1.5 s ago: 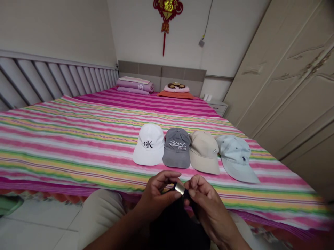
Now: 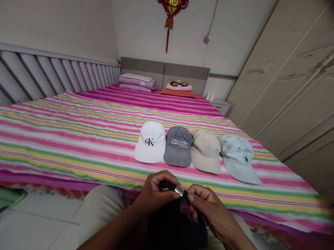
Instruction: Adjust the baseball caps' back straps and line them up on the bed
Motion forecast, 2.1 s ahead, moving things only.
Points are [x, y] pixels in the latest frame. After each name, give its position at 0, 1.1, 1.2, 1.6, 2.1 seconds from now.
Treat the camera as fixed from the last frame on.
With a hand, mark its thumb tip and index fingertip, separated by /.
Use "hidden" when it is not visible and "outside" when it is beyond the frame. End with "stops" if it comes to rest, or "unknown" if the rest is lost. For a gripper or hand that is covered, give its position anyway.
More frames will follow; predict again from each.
left hand: [180, 195]/[178, 186] [182, 173]/[184, 176] [185, 177]/[183, 186] [184, 189]/[177, 193] [182, 188]/[176, 192]
right hand: [187, 192]/[189, 204] [185, 187]/[193, 198] [184, 187]/[192, 199] [189, 193]/[191, 190] [188, 197]/[196, 194]

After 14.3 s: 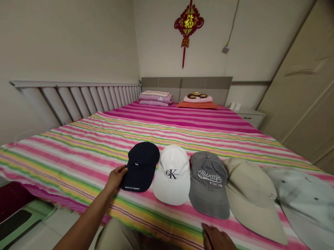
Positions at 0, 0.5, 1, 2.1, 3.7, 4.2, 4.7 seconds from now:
left hand: [128, 168]/[128, 165] [124, 194]/[121, 192] [135, 188]/[134, 188] [135, 190]/[134, 190] [154, 210]/[152, 208] unknown

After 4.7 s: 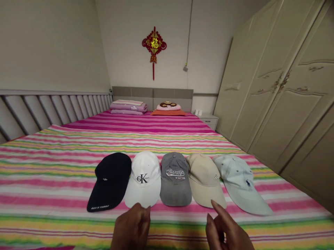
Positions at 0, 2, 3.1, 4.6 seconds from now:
dark navy baseball cap: [111, 181] [129, 195] outside outside
left hand: [150, 214]/[144, 226] [116, 239]/[115, 227] [170, 215]/[176, 206] [154, 216]/[155, 216]
right hand: [209, 217]/[207, 202] [172, 219]/[159, 207] [192, 222]/[190, 229] [208, 193]/[207, 205]

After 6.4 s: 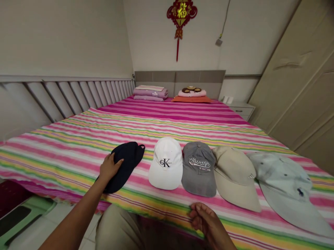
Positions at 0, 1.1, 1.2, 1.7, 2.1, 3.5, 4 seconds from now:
white CK baseball cap: [166, 163] [190, 188] [198, 203] [208, 229] [215, 245] [221, 240] [142, 156]
right hand: [196, 203]/[193, 207] [230, 192]/[213, 182] [230, 196]/[216, 181] [233, 218]/[223, 205] [242, 223]/[232, 225] [247, 197]/[241, 192] [224, 200]/[213, 191]

